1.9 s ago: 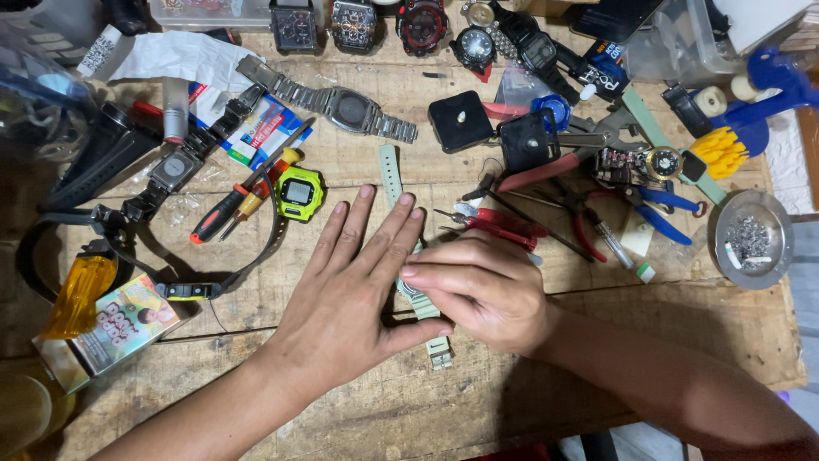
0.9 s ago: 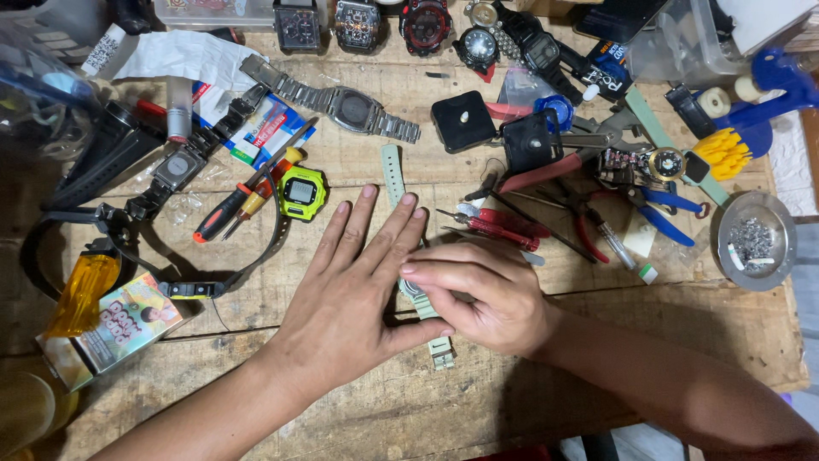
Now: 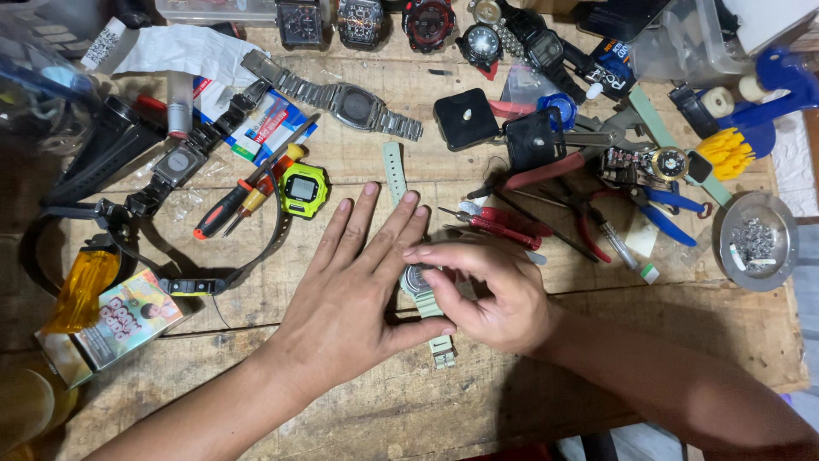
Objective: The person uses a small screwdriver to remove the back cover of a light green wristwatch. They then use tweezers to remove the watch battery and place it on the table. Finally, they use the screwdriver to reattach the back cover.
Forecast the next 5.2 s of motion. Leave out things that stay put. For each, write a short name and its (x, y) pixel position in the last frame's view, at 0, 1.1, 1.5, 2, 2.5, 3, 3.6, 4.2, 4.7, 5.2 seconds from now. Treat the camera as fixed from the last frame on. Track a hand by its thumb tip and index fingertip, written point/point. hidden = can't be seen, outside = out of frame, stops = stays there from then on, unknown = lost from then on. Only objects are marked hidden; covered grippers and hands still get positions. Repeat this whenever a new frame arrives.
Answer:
right hand: (425, 271)/(420, 256) (433, 266)/(421, 258) (430, 264)/(421, 254) (464, 260)/(459, 244) (430, 259)/(436, 251) (430, 267)/(440, 258) (445, 261)/(454, 249) (435, 298)/(439, 280) (437, 295)/(449, 286) (453, 285)/(459, 281)

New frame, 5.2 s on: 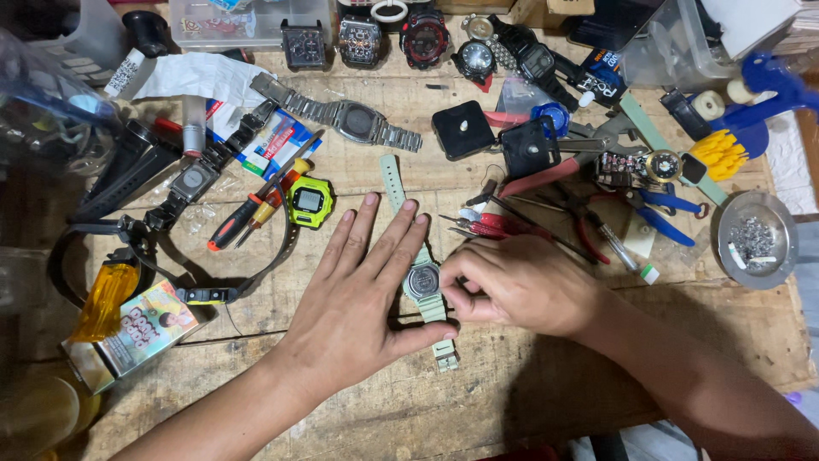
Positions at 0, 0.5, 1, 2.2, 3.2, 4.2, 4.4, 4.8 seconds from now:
right hand: (454, 288)/(460, 284) (451, 274)/(467, 269) (423, 310)/(421, 299) (448, 260)/(448, 253) (411, 277)/(422, 270) (409, 303)/(444, 257) (413, 300)/(444, 261) (431, 305)/(444, 290)

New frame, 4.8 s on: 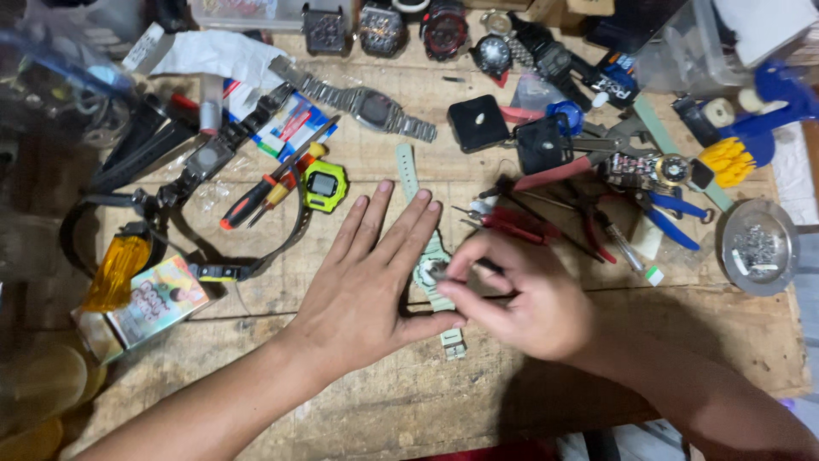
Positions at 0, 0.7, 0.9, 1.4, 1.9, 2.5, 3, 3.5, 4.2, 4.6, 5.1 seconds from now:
metal watch back cover: (439, 270) (482, 268) stops
right hand: (444, 292)/(457, 278) (506, 307)/(496, 282) (527, 252)/(496, 237) (470, 261)/(478, 247) (472, 266)/(490, 249) (465, 267)/(478, 254) (471, 270)/(470, 258) (459, 286)/(467, 264) (478, 268)/(467, 246) (472, 269)/(462, 245) (475, 269)/(463, 252)

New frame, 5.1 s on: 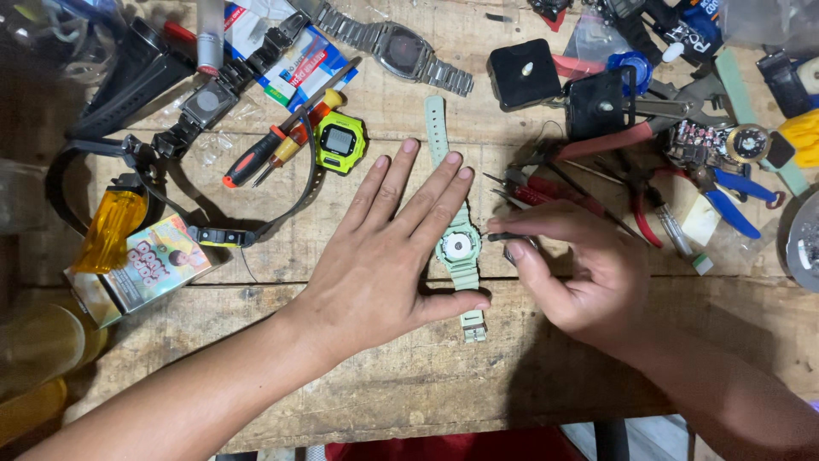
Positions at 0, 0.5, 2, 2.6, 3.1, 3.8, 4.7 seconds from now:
thin black rubber gasket: (502, 237) (470, 243) hidden hidden hidden (459, 248) (454, 250)
right hand: (509, 247)/(496, 227) (479, 254)/(483, 230) (462, 262)/(450, 253) (460, 265)/(458, 257) (458, 258)/(459, 241) (447, 279)/(457, 255) (459, 266)/(469, 245)

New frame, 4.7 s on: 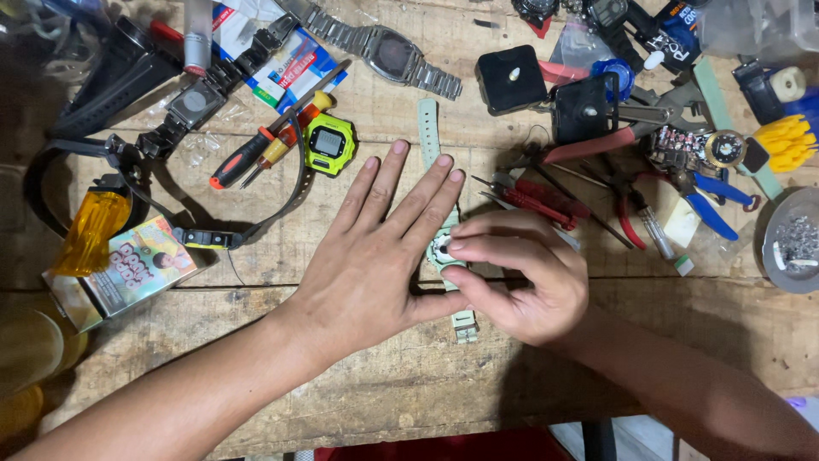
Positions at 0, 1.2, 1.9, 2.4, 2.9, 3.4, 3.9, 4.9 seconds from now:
right hand: (450, 266)/(460, 245) (467, 252)/(459, 237) (457, 252)/(459, 239) (471, 257)/(454, 241) (461, 260)/(456, 243) (459, 264)/(452, 247) (454, 269)/(451, 250) (445, 260)/(457, 240)

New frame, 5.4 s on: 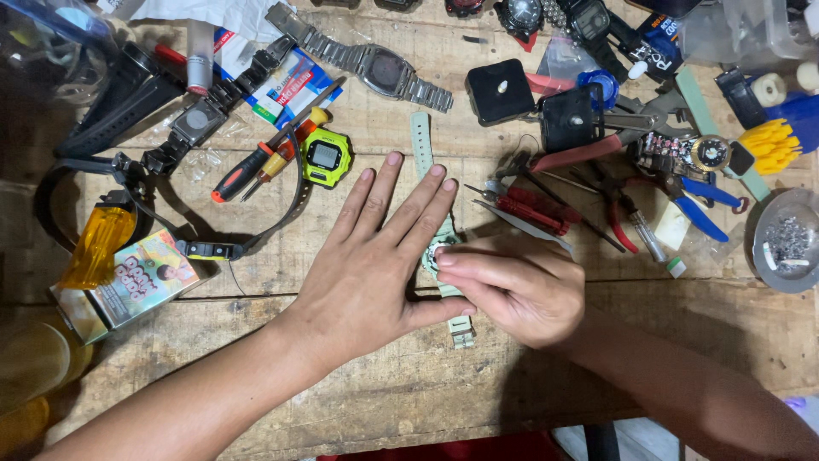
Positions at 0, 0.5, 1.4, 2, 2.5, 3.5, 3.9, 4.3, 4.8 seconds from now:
right hand: (439, 277)/(444, 260) (441, 274)/(444, 260) (443, 278)/(430, 267) (439, 291)/(433, 269) (479, 240)/(494, 222) (470, 241)/(487, 225) (457, 252)/(490, 226) (475, 257)/(471, 243) (483, 262)/(470, 247)

